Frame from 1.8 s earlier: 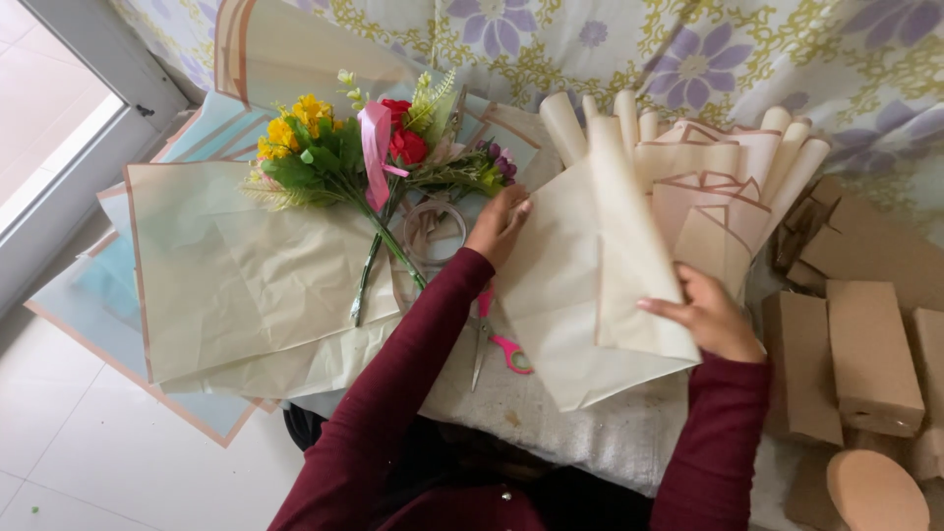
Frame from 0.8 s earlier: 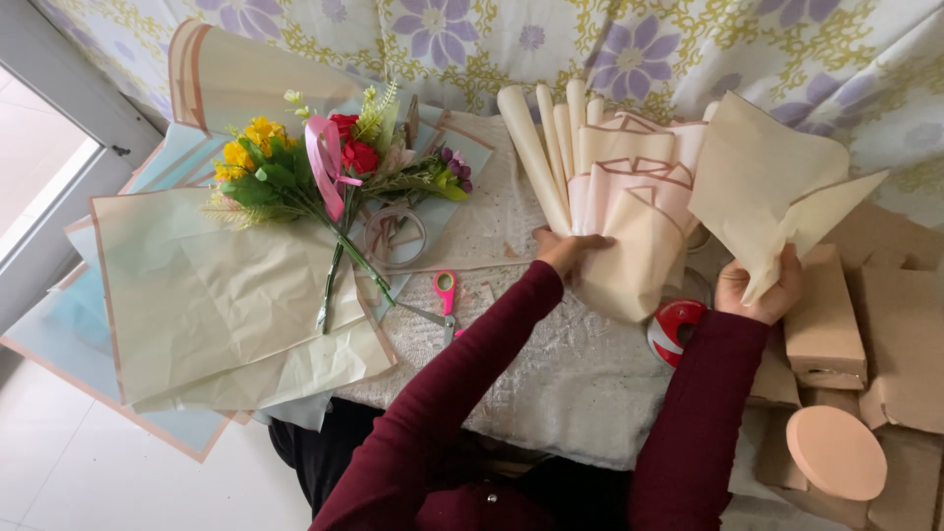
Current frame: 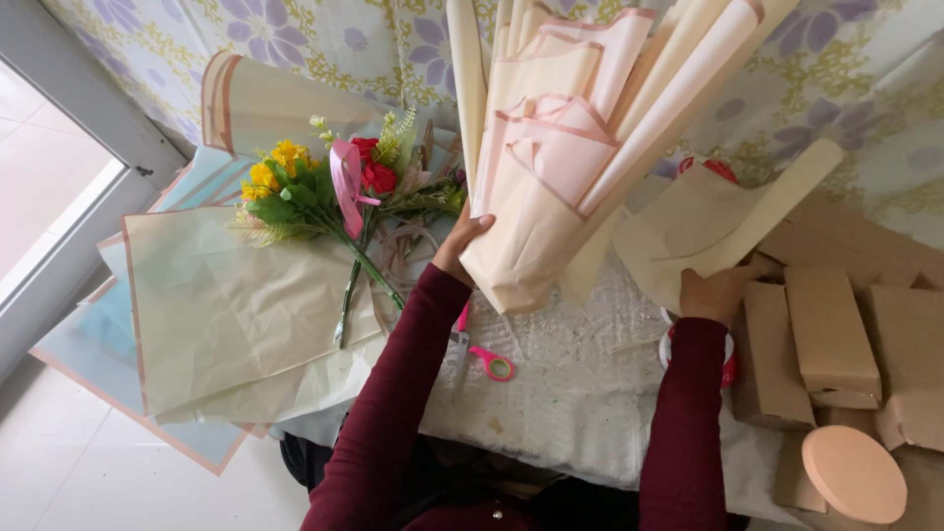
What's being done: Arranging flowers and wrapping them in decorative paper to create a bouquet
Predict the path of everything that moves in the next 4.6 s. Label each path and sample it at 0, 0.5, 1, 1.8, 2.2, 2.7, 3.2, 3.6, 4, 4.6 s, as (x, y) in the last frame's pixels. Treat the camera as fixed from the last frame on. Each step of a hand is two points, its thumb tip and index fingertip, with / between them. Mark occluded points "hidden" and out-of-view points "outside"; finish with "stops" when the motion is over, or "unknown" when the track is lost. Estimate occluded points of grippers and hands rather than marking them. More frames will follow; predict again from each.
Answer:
cream and pink paper-wrapped bouquet: (558, 155) (530, 146) (596, 185) (649, 225) (634, 208) (540, 148) (558, 153) (588, 160) (560, 154) (546, 148)
left hand: (497, 213)/(488, 177) (484, 209)/(509, 208) (501, 234)/(529, 242) (546, 322)/(547, 236) (550, 310)/(543, 219) (515, 255)/(487, 203) (521, 274)/(490, 209) (530, 281)/(494, 208) (517, 266)/(473, 192) (518, 259)/(472, 190)
right hand: (692, 276)/(736, 265) (528, 266)/(542, 271) (540, 251)/(552, 253) (598, 245)/(596, 242) (596, 223)/(589, 219) (595, 244)/(593, 228) (587, 262)/(583, 254) (586, 271)/(590, 259) (579, 288)/(593, 277) (533, 294)/(576, 237)

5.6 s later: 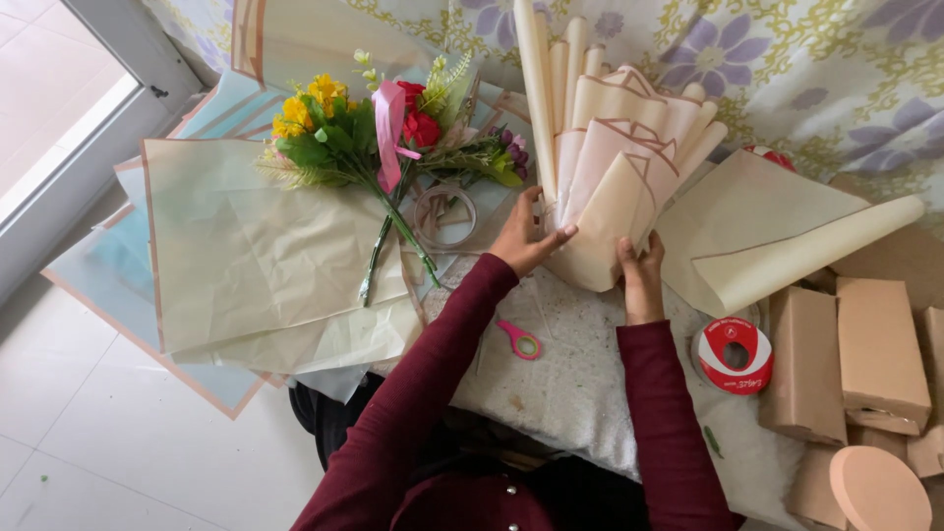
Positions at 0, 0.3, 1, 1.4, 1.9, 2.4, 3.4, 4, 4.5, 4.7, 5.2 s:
cream and pink paper-wrapped bouquet: (612, 162) (617, 142) stops
white tape roll: (444, 217) (435, 220) (515, 163) (615, 238) (617, 240) (619, 237) (610, 237) (614, 239) stops
left hand: (573, 229)/(540, 188) (503, 213)/(488, 196) (519, 180)/(493, 145) (599, 276)/(610, 213) (594, 268)/(609, 240) (586, 262)/(601, 242) (588, 253)/(595, 256) (588, 262)/(589, 266) (583, 260)/(589, 268) (572, 258)/(578, 264) (580, 258)/(583, 268)
right hand: (624, 222)/(657, 221) (636, 234)/(668, 226) (641, 246)/(668, 235) (576, 278)/(672, 218) (578, 268)/(660, 220) (580, 267)/(663, 219) (593, 260)/(629, 226) (576, 266)/(638, 229) (591, 259)/(637, 229) stops

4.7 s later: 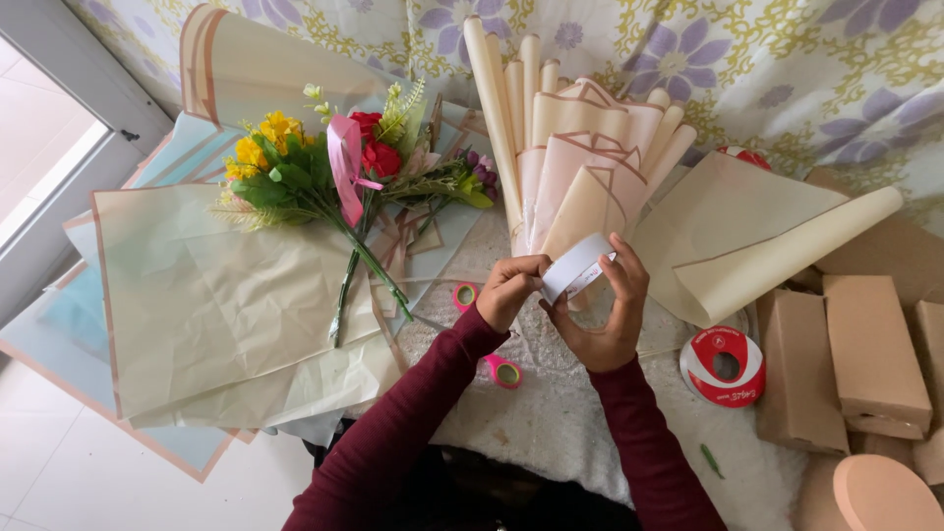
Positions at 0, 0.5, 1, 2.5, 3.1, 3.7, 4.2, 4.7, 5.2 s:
left hand: (542, 286)/(549, 292) (548, 289)/(553, 298) (547, 291)/(560, 292) (563, 297)/(568, 302) (563, 293)/(569, 294) (568, 291)/(577, 291) (563, 283)/(585, 274) (566, 301)/(576, 300) (544, 284)/(560, 291)
right hand: (562, 289)/(603, 257) (565, 290)/(603, 260) (567, 289)/(610, 257) (551, 298)/(637, 247) (547, 293)/(624, 243) (550, 292)/(627, 239) (549, 296)/(628, 235) (544, 294)/(625, 247) (548, 291)/(593, 258)

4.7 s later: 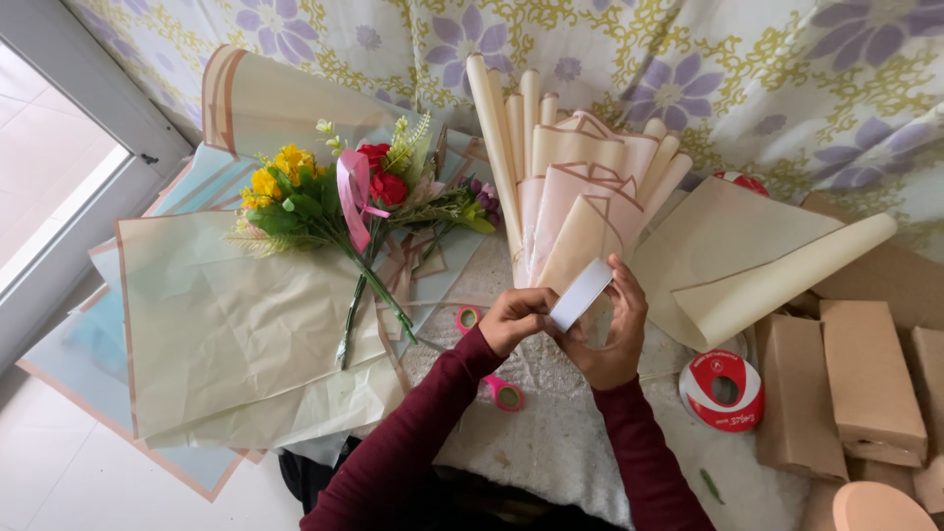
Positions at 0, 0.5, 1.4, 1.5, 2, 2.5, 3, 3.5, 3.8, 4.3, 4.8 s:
white tape roll: (581, 295) (569, 300) (575, 298) (574, 296) (579, 301) (576, 300) (576, 299) (570, 303) (564, 297) (488, 254) (484, 270)
yellow artificial flower bunch: (299, 207) (299, 207) (299, 207) (299, 207) (299, 207) (299, 207) (299, 207) (299, 207) (299, 207) (299, 207) (283, 219)
creased cream paper sheet with brown border: (245, 317) (245, 317) (245, 317) (245, 317) (245, 317) (245, 317) (245, 317) (245, 317) (245, 317) (245, 317) (215, 323)
left hand: (563, 327)/(573, 327) (543, 310)/(558, 317) (546, 316)/(553, 315) (554, 328)/(561, 319) (556, 328)/(557, 327) (552, 323)/(557, 315) (563, 332)/(560, 334) (553, 323)/(557, 325) (546, 323)/(554, 320) (487, 228)/(493, 239) (428, 240)/(411, 241)
right hand: (543, 320)/(619, 275) (546, 317)/(589, 287) (560, 317)/(589, 286) (555, 324)/(599, 281) (555, 322)/(613, 289) (558, 318)/(583, 298) (553, 323)/(599, 286) (558, 321)/(575, 297) (536, 332)/(601, 279) (503, 347)/(521, 312) (371, 362)/(363, 341)

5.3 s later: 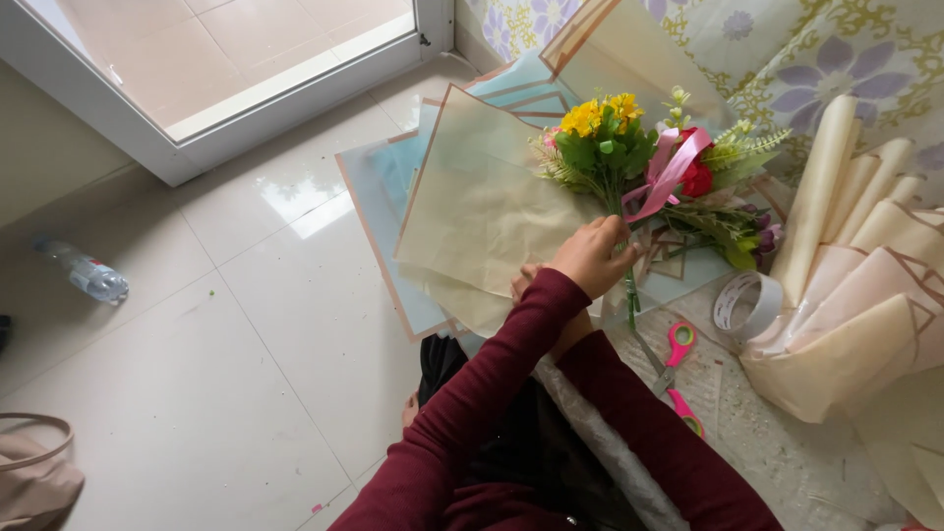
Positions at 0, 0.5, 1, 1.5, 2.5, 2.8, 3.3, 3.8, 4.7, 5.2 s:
yellow artificial flower bunch: (605, 155) (598, 158) (625, 151) stops
creased cream paper sheet with brown border: (494, 207) (500, 196) (547, 210) (567, 159) (529, 150) (503, 171) (533, 150) (533, 107) (512, 113) (509, 114)
left hand: (636, 249)/(624, 239) (636, 239)/(644, 234) (501, 225)/(508, 226) (510, 228)/(498, 212) (593, 259)/(555, 209) (600, 231)/(553, 235) (588, 261)/(542, 211) (587, 269)/(566, 201) (586, 271)/(579, 179) (587, 269)/(571, 177)
right hand: (509, 312)/(515, 289) (500, 315)/(498, 283) (604, 235)/(602, 239) (646, 186)/(644, 192) (655, 180)/(638, 175) (601, 268)/(620, 236) (610, 206)/(624, 210) (621, 150)/(636, 159) (609, 237)/(605, 237) (609, 242)/(600, 248)

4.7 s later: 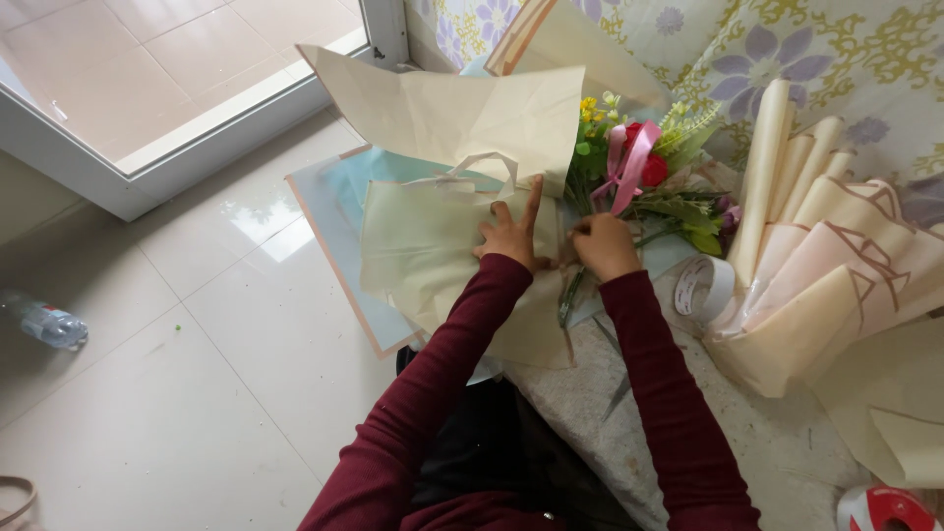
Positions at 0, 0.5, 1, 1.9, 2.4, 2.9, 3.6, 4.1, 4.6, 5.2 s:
folded cream wrapping paper: (885, 401) (885, 401) (885, 401) (885, 401) (885, 401) (885, 401) (885, 401) outside outside (825, 406)
creased cream paper sheet with brown border: (460, 118) (458, 119) (459, 126) (466, 148) (452, 231) stops
strip of clear tape: (565, 236) (564, 234) (565, 231) (591, 196) (701, 288) (803, 345) (822, 349) hidden hidden hidden
left hand: (554, 266)/(537, 177) (554, 264)/(530, 175) (554, 264)/(529, 178) (552, 271)/(531, 182) (676, 291)/(666, 262) (811, 316)/(820, 280) (830, 332)/(849, 298) (859, 390)/(863, 382) (864, 376)/(911, 338) (727, 419)/(760, 377)
right hand: (573, 231)/(570, 231) (574, 236)/(566, 242) (569, 241)/(569, 238) (615, 192)/(615, 187) (723, 283)/(718, 278) (799, 368)/(799, 368) (816, 383)/(828, 340) outside outside (919, 409)/(938, 388)

